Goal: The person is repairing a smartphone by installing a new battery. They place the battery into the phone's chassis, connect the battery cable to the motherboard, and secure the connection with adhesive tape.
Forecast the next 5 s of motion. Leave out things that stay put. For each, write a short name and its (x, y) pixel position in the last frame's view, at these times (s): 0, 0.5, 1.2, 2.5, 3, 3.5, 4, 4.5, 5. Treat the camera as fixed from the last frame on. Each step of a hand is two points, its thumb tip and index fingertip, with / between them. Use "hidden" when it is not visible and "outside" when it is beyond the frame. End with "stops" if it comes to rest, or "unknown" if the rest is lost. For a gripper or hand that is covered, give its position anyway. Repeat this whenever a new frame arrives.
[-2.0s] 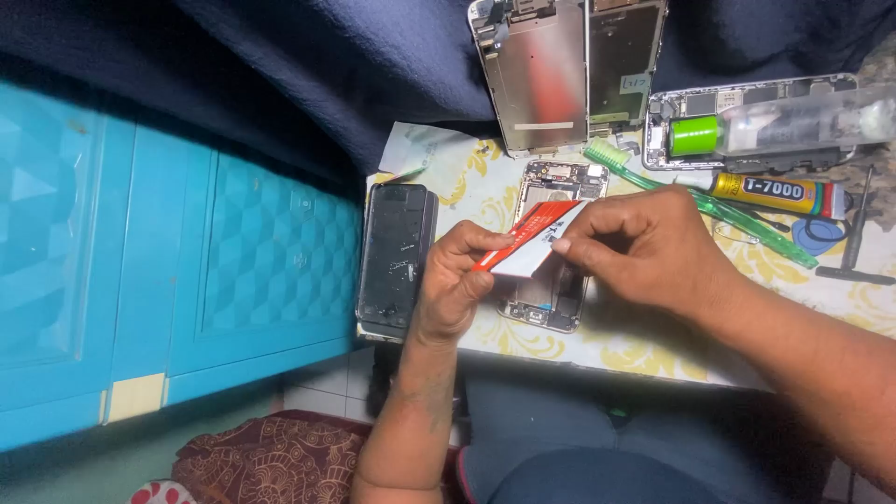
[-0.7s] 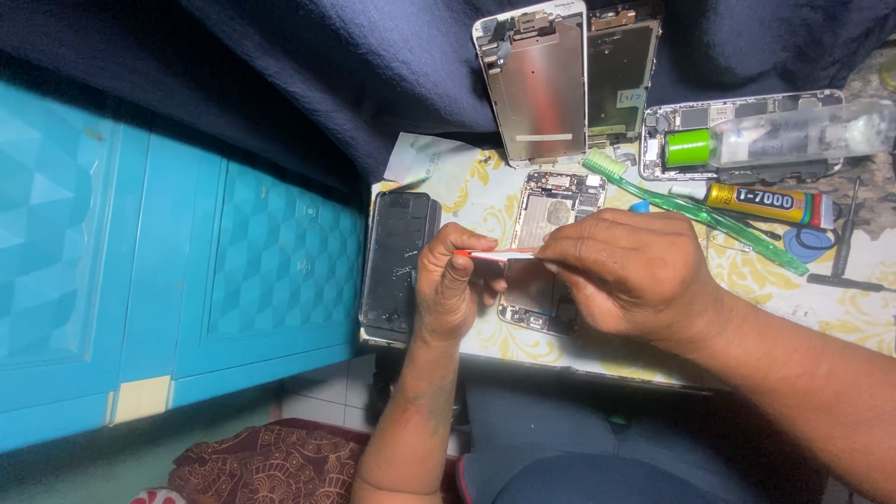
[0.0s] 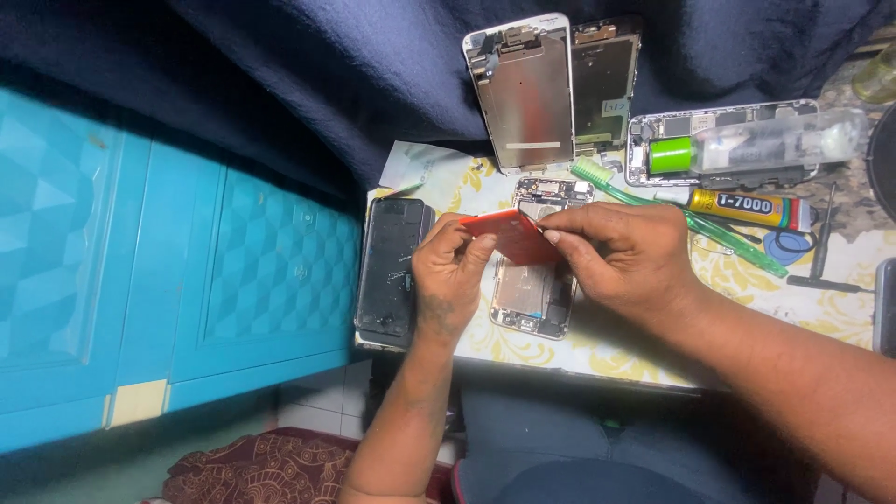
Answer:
red and white phone battery: (512, 235) (522, 245) (526, 257) (526, 248) (528, 244) (528, 251) (530, 251) stops
left hand: (492, 233)/(491, 230) (514, 219)/(512, 199) (517, 224)/(516, 185) (513, 217)/(516, 176) (513, 214)/(518, 173) (515, 220)/(521, 181) (510, 220)/(517, 193) (513, 224)/(521, 204) (514, 230)/(522, 203)
right hand: (550, 226)/(542, 226) (563, 226)/(554, 227) (581, 243)/(580, 253) (608, 213)/(602, 220) (602, 213)/(592, 216) (597, 215)/(588, 218) (594, 222)/(587, 225) stops

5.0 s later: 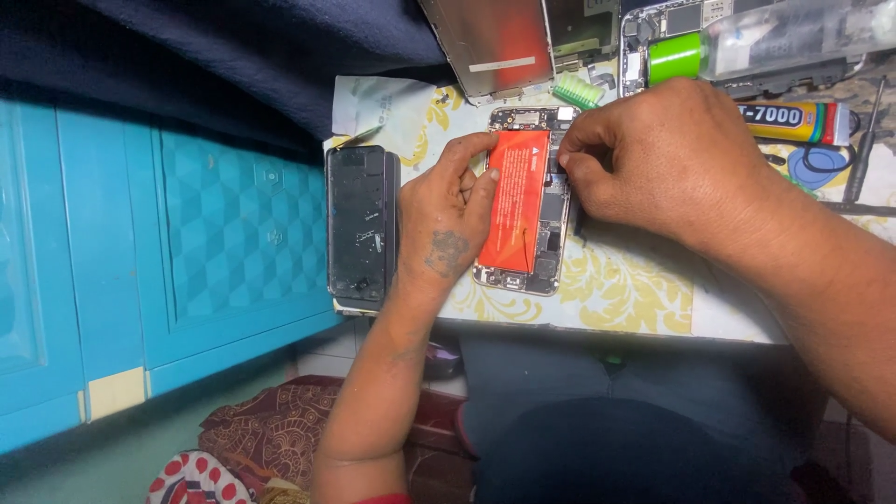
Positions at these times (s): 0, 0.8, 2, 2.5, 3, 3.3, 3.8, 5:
left hand: (486, 174)/(493, 141) (509, 186)/(520, 152) (513, 189)/(558, 176) (512, 182)/(554, 163) (518, 183)/(549, 165) (508, 183)/(536, 168) (505, 182)/(551, 169) (513, 179)/(548, 157)
right hand: (580, 156)/(568, 161) (584, 152)/(572, 158) (581, 133)/(567, 128) (581, 134)/(568, 123) (583, 133)/(566, 126) (584, 131)/(569, 122) stops

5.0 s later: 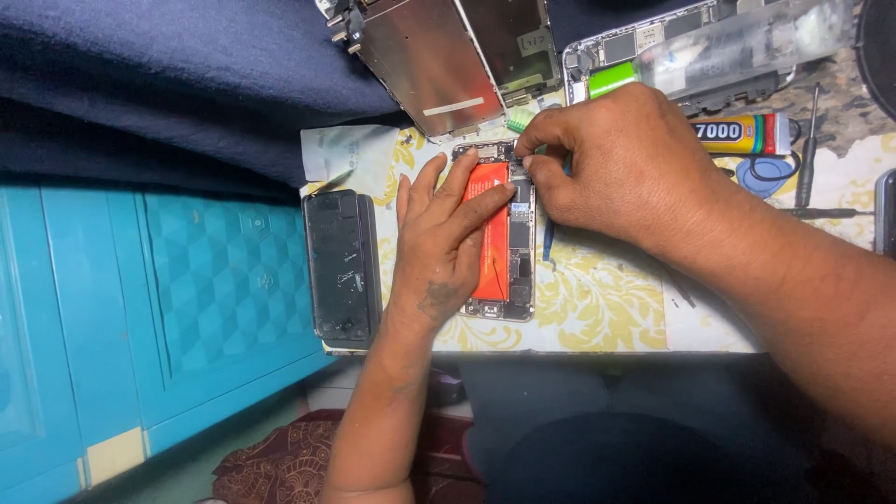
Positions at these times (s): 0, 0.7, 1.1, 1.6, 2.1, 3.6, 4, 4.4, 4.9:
red and white phone battery: (489, 232) (487, 237) (489, 238) (491, 240) (487, 240) (474, 232) (454, 205) (470, 184) (488, 182)
left hand: (479, 213)/(508, 189) (477, 223)/(496, 198) (496, 211)/(514, 205) (497, 205)/(509, 211) (486, 209)/(504, 213) (440, 212)/(388, 146) (408, 200)/(401, 186) (433, 224)/(407, 181) (467, 258)/(447, 222)
right hand: (539, 159)/(524, 151) (539, 160)/(524, 156) (542, 161)/(523, 154) (540, 161)/(521, 154) (532, 170)/(508, 159) (503, 218)/(500, 59) (509, 203)/(505, 47) (521, 157)/outside (531, 145)/(546, 22)

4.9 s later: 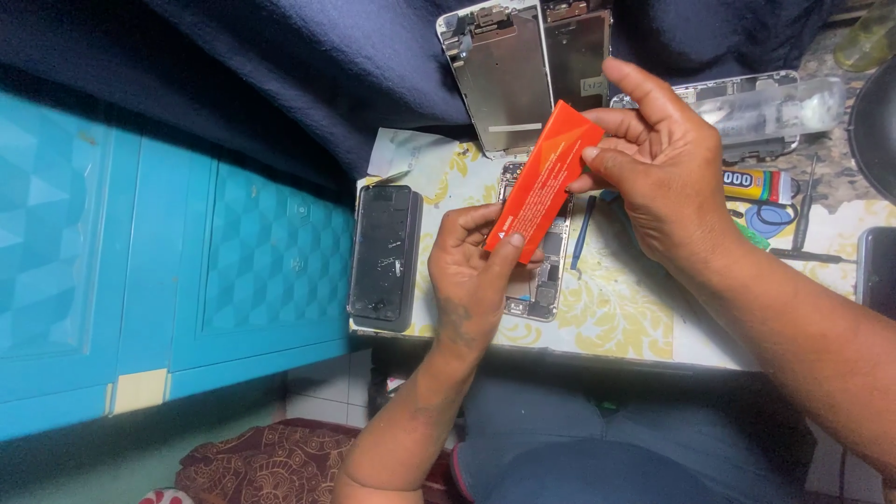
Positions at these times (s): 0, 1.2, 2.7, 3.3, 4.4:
red and white phone battery: (543, 182) (536, 208) (527, 239) (500, 229) (520, 232)
left hand: (517, 239)/(500, 212) (526, 270)/(493, 214) (530, 255)/(507, 176) (500, 237)/(488, 204) (513, 245)/(494, 180)
right hand: (584, 156)/(609, 66) (562, 183)/(566, 95) (547, 207)/(534, 132) (570, 177)/(553, 120) (574, 195)/(540, 154)

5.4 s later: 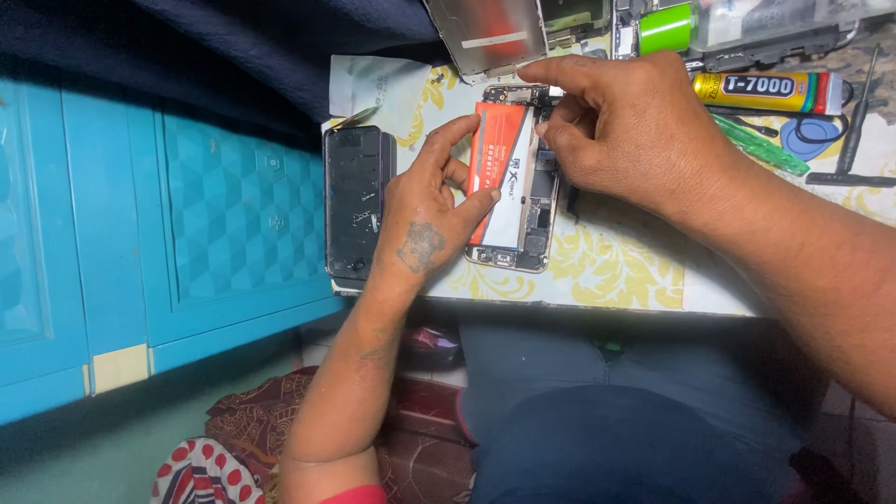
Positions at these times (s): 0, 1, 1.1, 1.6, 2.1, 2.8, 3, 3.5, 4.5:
red and white phone battery: (500, 175) (471, 153) (474, 154) (490, 170) (469, 162) stops
left hand: (488, 195)/(478, 120) (450, 160)/(437, 128) (454, 164)/(443, 134) (464, 173)/(466, 147) (445, 168)/(438, 144) stops
right hand: (563, 127)/(524, 77) (554, 128)/(521, 91) (552, 128)/(520, 94) (540, 144)/(524, 135) (539, 205)/(514, 197) (520, 196)/(516, 194) (522, 196)/(537, 200) (523, 192)/(523, 193) (543, 116)/(527, 97)

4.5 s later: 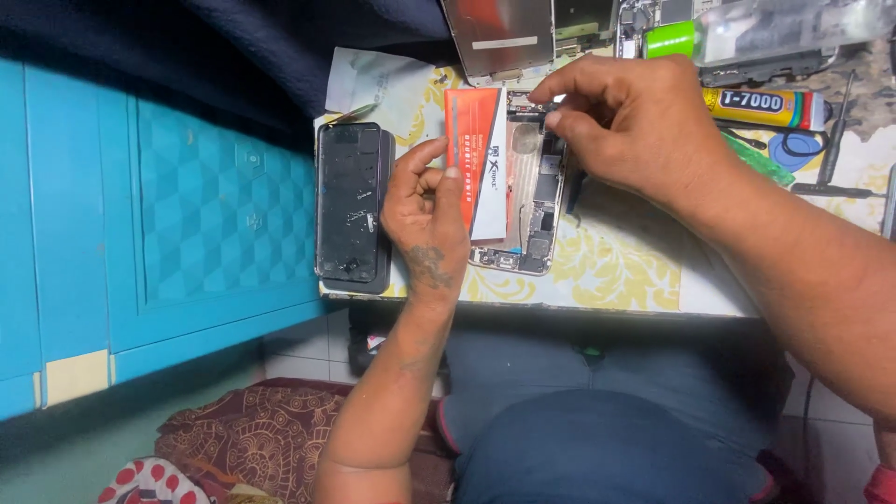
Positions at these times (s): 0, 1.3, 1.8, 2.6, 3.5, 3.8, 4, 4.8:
red and white phone battery: (476, 164) (605, 131) (604, 132) (542, 123) (509, 164) (505, 179) (504, 184) (503, 193)
left hand: (448, 171)/(443, 146) (515, 224)/(521, 197) (508, 222)/(524, 203) (515, 237)/(515, 230) (498, 240)/(508, 237) stops
right hand: (553, 119)/(538, 99) (587, 86)/(561, 17) (593, 81)/(553, 2) (558, 94)/(546, 3) (513, 133)/(494, 95) (526, 134)/(490, 107) (517, 142)/(491, 112) (532, 155)/(499, 121)

